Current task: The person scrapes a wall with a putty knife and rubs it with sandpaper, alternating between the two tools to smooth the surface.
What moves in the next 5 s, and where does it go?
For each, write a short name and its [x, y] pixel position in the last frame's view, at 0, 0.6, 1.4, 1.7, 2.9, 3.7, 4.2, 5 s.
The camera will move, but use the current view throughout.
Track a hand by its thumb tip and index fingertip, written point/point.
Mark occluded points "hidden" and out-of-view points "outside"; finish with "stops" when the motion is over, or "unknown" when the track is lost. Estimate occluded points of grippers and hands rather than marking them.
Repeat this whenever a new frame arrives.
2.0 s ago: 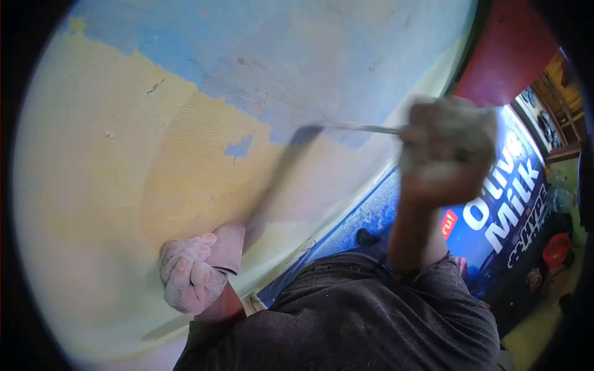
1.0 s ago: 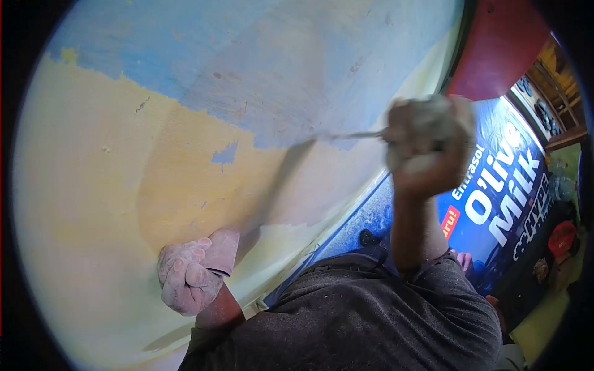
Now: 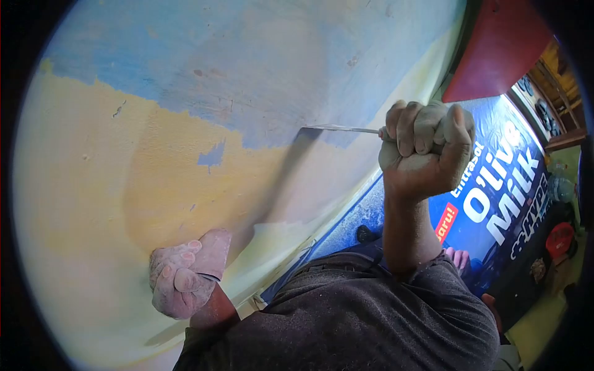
metal putty knife: [369, 131] [365, 132] [381, 128] [356, 136] [376, 130] [355, 148] [386, 137] [378, 127]
left hand: [183, 285]/[162, 263] [184, 285]/[163, 258] [181, 287]/[165, 257] [177, 286]/[177, 258] [186, 283]/[177, 260] [188, 283]/[177, 261] [187, 279]/[176, 261] [178, 269]/[166, 258]
right hand: [456, 112]/[449, 140] [443, 96]/[435, 129] [451, 107]/[442, 135] [427, 106]/[422, 132] [465, 110]/[453, 133] [413, 104]/[417, 134] [454, 114]/[450, 144] [455, 107]/[446, 136]

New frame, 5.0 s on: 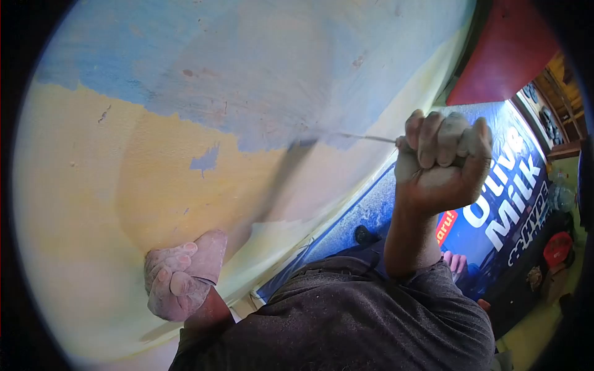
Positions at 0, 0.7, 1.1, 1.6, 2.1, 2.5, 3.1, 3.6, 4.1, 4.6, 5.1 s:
metal putty knife: [382, 140] [353, 149] [385, 129] [323, 205] [366, 258] [367, 241] [341, 175] [319, 187] [330, 181] [327, 185] [311, 176]
folded brown sandpaper: [208, 257] [210, 253] [208, 250] [211, 272] [328, 273] [333, 281] [329, 254] [329, 261] [322, 264] [306, 273] [305, 271]
left hand: [173, 278]/[162, 266] [174, 270]/[159, 264] [174, 262]/[158, 257] [210, 254]/[186, 260] [339, 234]/[342, 216] [340, 240]/[330, 219] [344, 219]/[291, 174] [338, 228]/[275, 189] [339, 228]/[284, 182] [329, 237]/[281, 175] [327, 239]/[267, 173]
right hand: [465, 124]/[454, 154] [441, 118]/[431, 144] [442, 111]/[436, 138] [368, 161]/[370, 186] [455, 261]/[412, 256] [400, 259]/[391, 238] [385, 191]/[367, 156] [359, 209]/[327, 197] [359, 203]/[337, 189] [350, 216]/[335, 195] [340, 215]/[325, 189]

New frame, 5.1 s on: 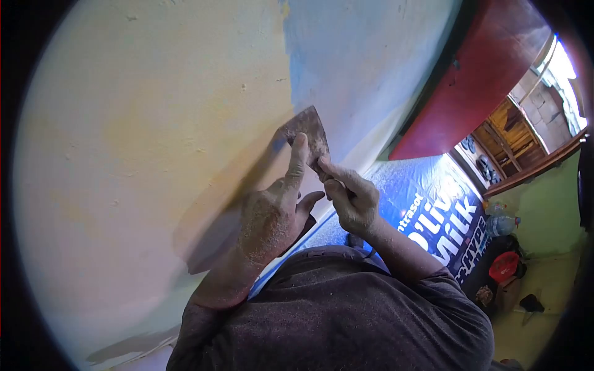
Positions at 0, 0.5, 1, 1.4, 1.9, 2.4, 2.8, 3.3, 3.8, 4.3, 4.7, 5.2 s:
metal putty knife: [316, 152] [323, 156] [325, 152] [324, 152] [325, 148] [323, 157] [320, 154] [320, 167] [315, 158] [315, 171] stops
folded brown sandpaper: [305, 225] [301, 229] [306, 229] [302, 228] [310, 230] [305, 235] [307, 236] [305, 246] [305, 243] [302, 251] stops
left hand: [319, 203]/[296, 140] [317, 202]/[302, 141] [322, 198]/[303, 134] [321, 199]/[306, 135] [327, 199]/[303, 132] [324, 201]/[300, 139] [325, 205]/[296, 141] [322, 211]/[298, 149] [322, 212]/[289, 146] [317, 217]/[287, 155] stops
right hand: [329, 185]/[323, 163] [333, 186]/[328, 166] [334, 184]/[329, 164] [335, 180]/[329, 161] [337, 184]/[330, 164] [334, 187]/[327, 166] [332, 188]/[325, 165] [331, 196]/[325, 174] [330, 194]/[322, 172] [327, 201]/[320, 179] [327, 204]/[320, 181] [327, 205]/[319, 184]

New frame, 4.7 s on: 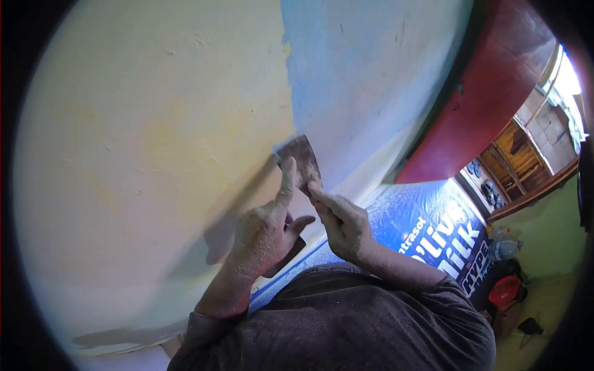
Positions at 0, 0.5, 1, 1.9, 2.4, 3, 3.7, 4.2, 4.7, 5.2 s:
metal putty knife: [309, 175] [310, 180] [312, 176] [317, 173] [322, 176] [327, 177] [326, 174] [327, 170] [327, 178] [315, 172]
folded brown sandpaper: [292, 251] [291, 254] [298, 251] [302, 247] [304, 248] [309, 251] [305, 249] [309, 250] [307, 251] [297, 255]
left hand: [312, 223]/[284, 161] [309, 223]/[284, 163] [318, 222]/[287, 161] [318, 217]/[293, 160] [319, 219]/[298, 162] [327, 224]/[307, 164] [321, 222]/[304, 161] [325, 224]/[302, 159] [323, 221]/[307, 164] [315, 224]/[288, 162]
right hand: [319, 208]/[313, 185] [319, 210]/[313, 189] [322, 208]/[316, 187] [329, 206]/[322, 187] [333, 205]/[326, 185] [338, 207]/[332, 188] [338, 203]/[329, 185] [339, 203]/[331, 183] [337, 204]/[330, 184] [332, 205]/[322, 184]

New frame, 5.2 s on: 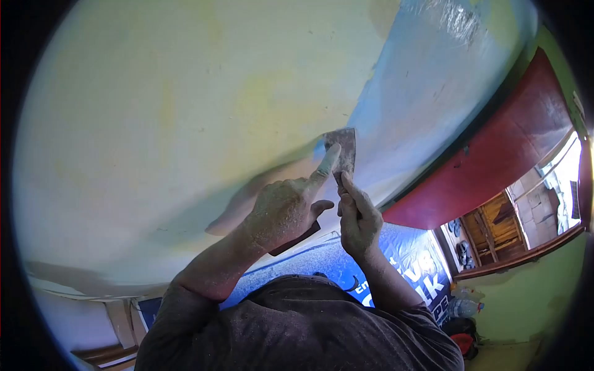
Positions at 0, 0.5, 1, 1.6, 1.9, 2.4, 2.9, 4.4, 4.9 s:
metal putty knife: [343, 167] [339, 170] [337, 193] [344, 213] [332, 234] [311, 241] [350, 216] [363, 136] [372, 133]
folded brown sandpaper: [305, 234] [288, 237] [275, 243] [273, 259] [299, 254] [298, 245] [286, 209] [244, 187] [243, 191]
left hand: [327, 212]/[328, 149] [318, 213]/[325, 151] [303, 228]/[313, 184] [295, 243]/[273, 245] [309, 222]/[296, 240] [303, 239]/[297, 241] [290, 221]/[282, 203] [254, 198]/[243, 177] [256, 199]/[243, 180]
right hand: [346, 200]/[344, 179] [340, 201]/[340, 181] [338, 212]/[339, 200] [339, 228]/[347, 214] [322, 243]/[330, 242] [303, 249]/[304, 248] [367, 234]/[368, 223] [384, 114]/[396, 118] [427, 107]/[436, 115]

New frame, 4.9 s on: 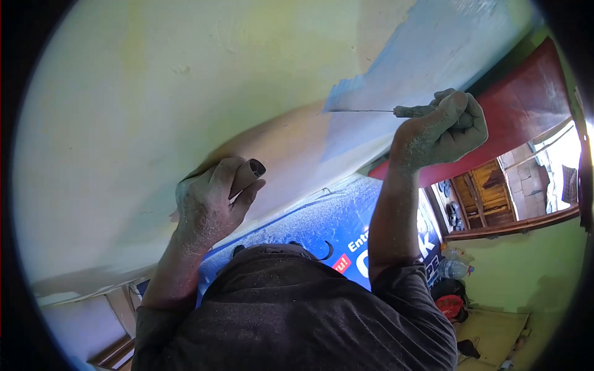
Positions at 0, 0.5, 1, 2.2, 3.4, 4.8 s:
metal putty knife: [394, 111] [375, 112] [397, 122] [375, 131] [369, 131] [387, 144]
right hand: [460, 94]/[464, 101] [455, 86]/[430, 90] [493, 150]/[469, 160] [455, 145]/[436, 158] [435, 147]/[418, 154] [468, 176]/[445, 177]

